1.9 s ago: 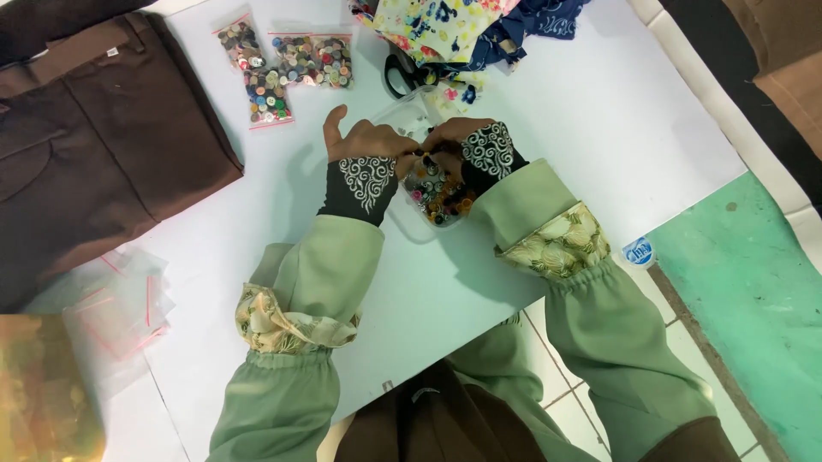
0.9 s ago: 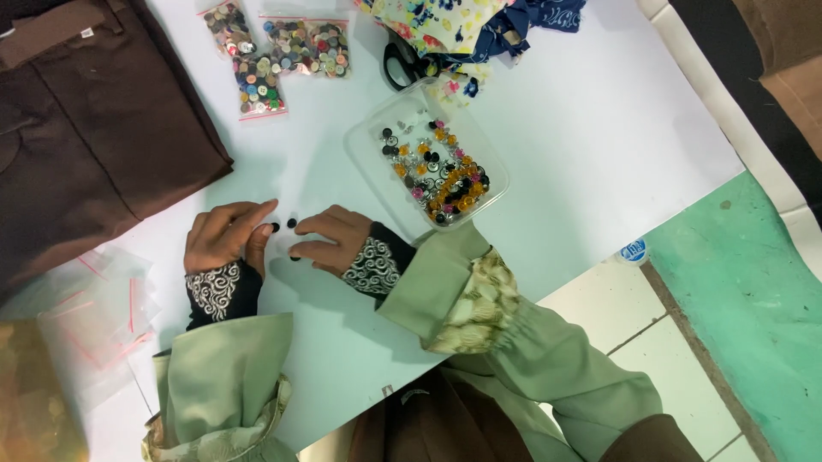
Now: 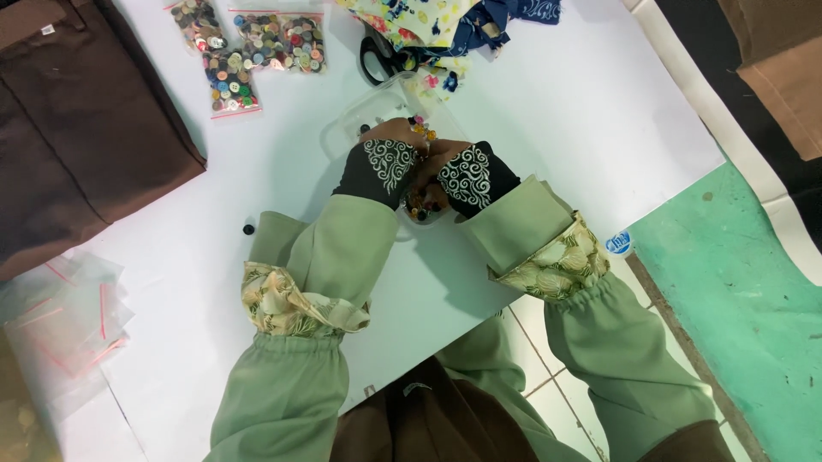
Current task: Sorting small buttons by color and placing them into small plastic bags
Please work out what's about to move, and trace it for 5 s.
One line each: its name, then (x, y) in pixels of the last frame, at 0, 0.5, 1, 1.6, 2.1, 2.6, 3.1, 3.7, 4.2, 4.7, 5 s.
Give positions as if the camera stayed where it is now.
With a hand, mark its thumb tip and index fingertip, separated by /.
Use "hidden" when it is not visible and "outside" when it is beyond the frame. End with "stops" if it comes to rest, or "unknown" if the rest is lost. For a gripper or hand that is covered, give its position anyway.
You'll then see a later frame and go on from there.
bunch of small black buttons: (249, 230) (249, 230) (275, 259) (244, 252) (244, 252) (244, 252) (244, 252) (259, 250) (241, 246) (233, 251) (217, 256)
left hand: (432, 144)/(407, 132) (376, 158)/(372, 147) (252, 237)/(253, 226) (207, 231)/(221, 225) (344, 173)/(340, 148) (361, 168)/(357, 133) (198, 244)/(186, 214) (226, 253)/(214, 236) (273, 255)/(271, 267) (223, 247)/(223, 250) (200, 242)/(204, 238)
right hand: (426, 173)/(431, 166) (437, 169)/(424, 159) (290, 237)/(278, 233) (288, 237)/(270, 224) (373, 144)/(377, 144) (376, 152)/(378, 147) (368, 123)/(365, 113) (275, 212)/(268, 214) (272, 227)/(262, 226) (269, 218)/(263, 220) (257, 230)/(254, 233)

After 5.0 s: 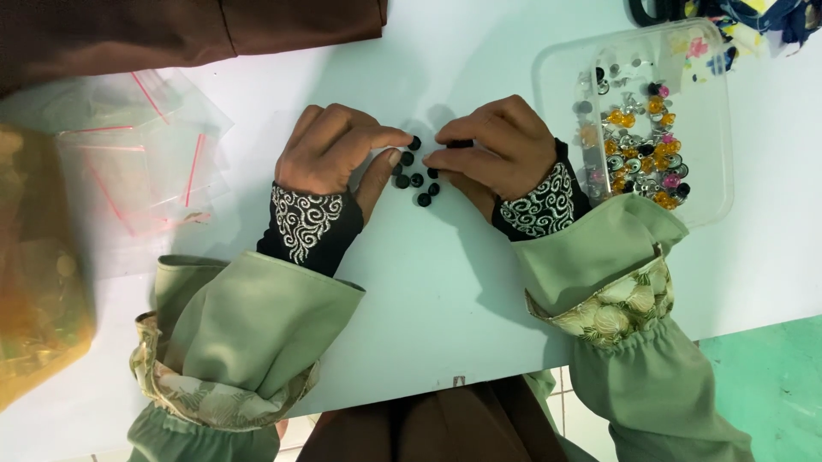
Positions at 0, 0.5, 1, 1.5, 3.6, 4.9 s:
bunch of small black buttons: (416, 173) (410, 172) (407, 181) (425, 175) (461, 187) (424, 178)
left hand: (393, 142)/(404, 141) (379, 135)/(397, 131) (391, 166)/(390, 153) (405, 156)/(408, 156) (620, 142)/(630, 152) (409, 203)/(402, 159)
right hand: (441, 150)/(434, 152) (433, 148)/(427, 151) (416, 153)/(415, 154) (421, 168)/(415, 171) (649, 136)/(646, 117) (461, 131)/(460, 125)

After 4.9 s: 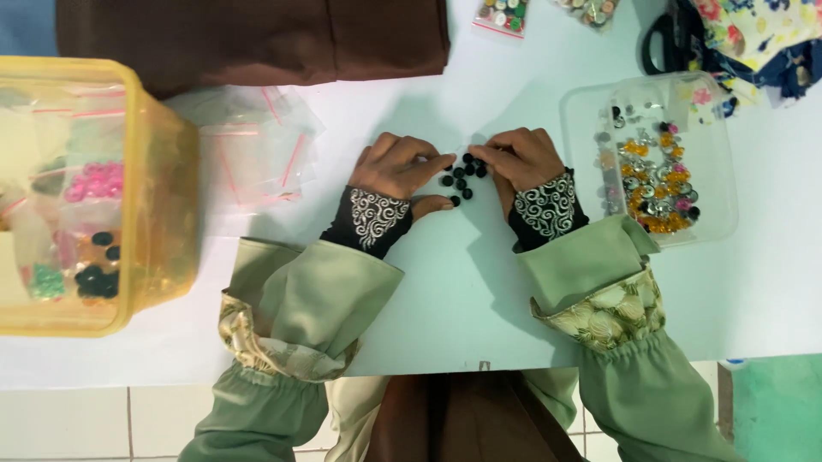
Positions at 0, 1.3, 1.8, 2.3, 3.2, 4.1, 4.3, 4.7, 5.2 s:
small clear zip bag with red seal: hidden (263, 182) (316, 169) (426, 156) (451, 170) (450, 176) (444, 178) (443, 161) (420, 164)
left hand: (449, 193)/(448, 155) (255, 288)/(251, 281) (336, 267)/(310, 222) (428, 151)/(439, 143) (454, 168)/(445, 166) (465, 170)/(459, 146) (460, 164)/(455, 151) (452, 162)/(450, 143) (452, 168)/(438, 137)
right hand: (495, 145)/(494, 141) (256, 233)/(248, 226) (358, 134)/(350, 125) (429, 219)/(424, 202) (477, 171)/(468, 161) (452, 199)/(456, 164) (440, 205)/(434, 176) (497, 191)/(493, 160) (529, 182)/(530, 156)

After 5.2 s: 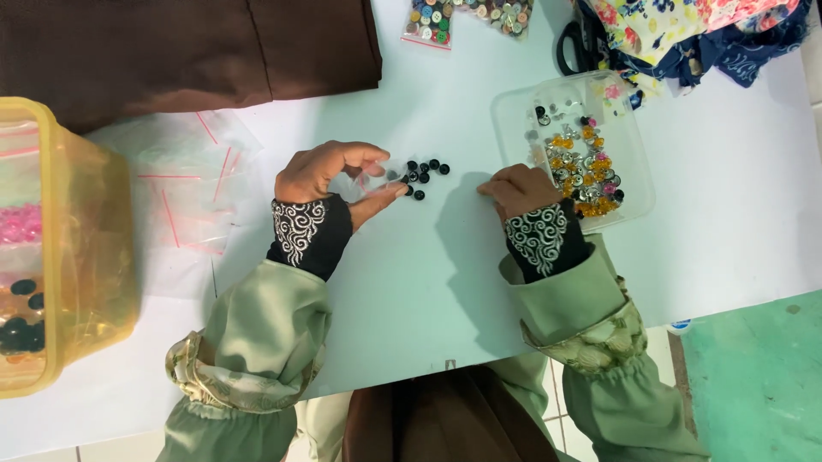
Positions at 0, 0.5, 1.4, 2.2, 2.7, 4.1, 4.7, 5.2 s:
small clear zip bag with red seal: (369, 184) (361, 182) (360, 181) (374, 176) (385, 177) (382, 180) (377, 191) (365, 176)
bunch of small black buttons: (419, 177) (418, 181) (407, 190) (418, 184) (428, 174) hidden (370, 198) (372, 203)
left hand: (400, 184)/(382, 156) (394, 184)/(378, 156) (394, 188)/(373, 158) (398, 182)/(376, 148) (405, 187)/(388, 155) (404, 188)/(385, 157) (408, 194)/(396, 167) (391, 186)/(375, 145)
right hand: (477, 189)/(474, 165) (435, 173)/(430, 162) (409, 162)/(391, 156) (418, 164)/(421, 161) (435, 156)/(427, 151) (410, 179)/(406, 173) (400, 183)/(390, 183) (433, 183)/(426, 174)

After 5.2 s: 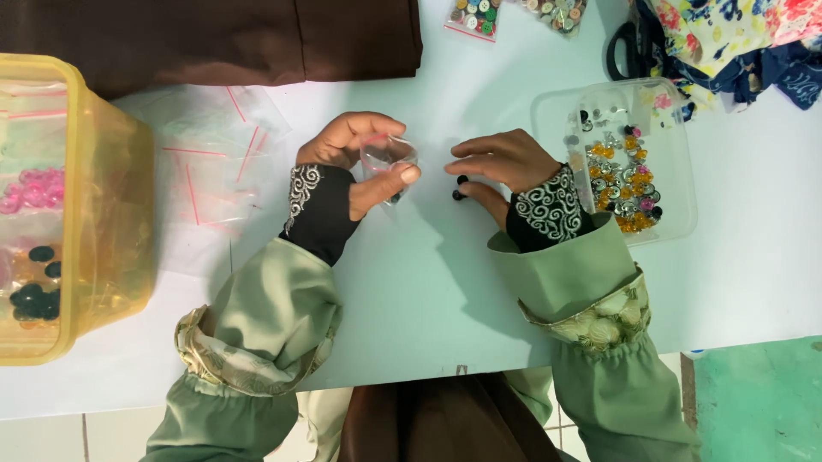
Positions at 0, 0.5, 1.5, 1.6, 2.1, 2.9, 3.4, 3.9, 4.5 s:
small clear zip bag with red seal: (389, 164) (406, 173) (440, 167) (453, 159) (463, 169) (472, 154) (443, 175) (449, 170) (444, 162)
bunch of small black buttons: (393, 194) (403, 193) (423, 190) (437, 194) (454, 191) (465, 188) (446, 202) (453, 204) (447, 189)
left hand: (415, 178)/(402, 132) (428, 195)/(415, 151) (443, 206)/(435, 136) (441, 189)/(442, 140) (456, 205)/(458, 178) (456, 202)/(456, 186) (416, 165)/(431, 164) (420, 153)/(427, 134) (431, 159)/(446, 150)
right hand: (459, 178)/(452, 168) (442, 179)/(441, 182) (460, 176)/(464, 167) (486, 158)/(485, 153) (496, 147)/(503, 134) (509, 130)/(494, 133) (456, 166)/(450, 166) (476, 142)/(467, 147) (483, 146)/(487, 120)

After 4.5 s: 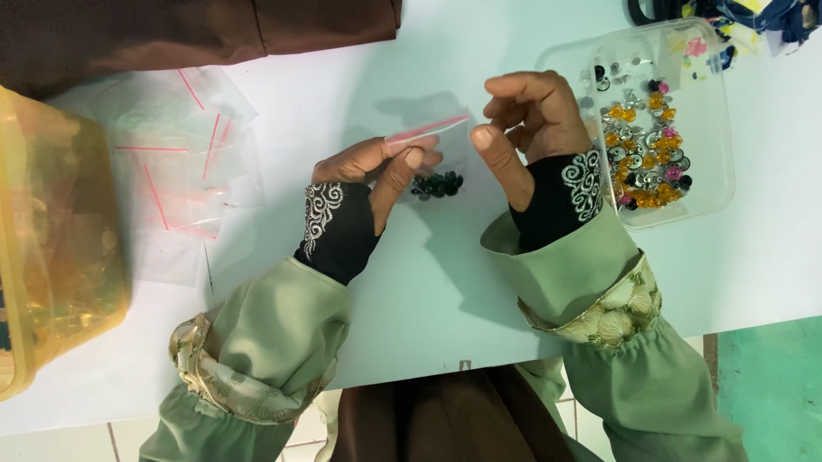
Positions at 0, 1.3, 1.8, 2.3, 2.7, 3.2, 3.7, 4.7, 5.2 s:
small clear zip bag with red seal: (432, 154) (128, 267) outside hidden hidden hidden hidden hidden hidden
bunch of small black buttons: (437, 185) (157, 308) hidden hidden hidden hidden hidden hidden hidden
left hand: (416, 152)/(434, 139) (78, 279)/(20, 226) (34, 265)/outside (98, 224)/(53, 132) (618, 244)/(627, 225) (635, 233)/(628, 232) (640, 217)/(633, 221) (650, 103)/(634, 107) (603, 119)/(587, 141)
right hand: (476, 133)/(481, 100) (183, 248)/(165, 184) (3, 308)/outside (380, 303)/(349, 240) (701, 191)/(680, 180) (601, 143)/(601, 132) (622, 129)/(629, 113) (600, 132)/(640, 129) (604, 121)/(640, 127)

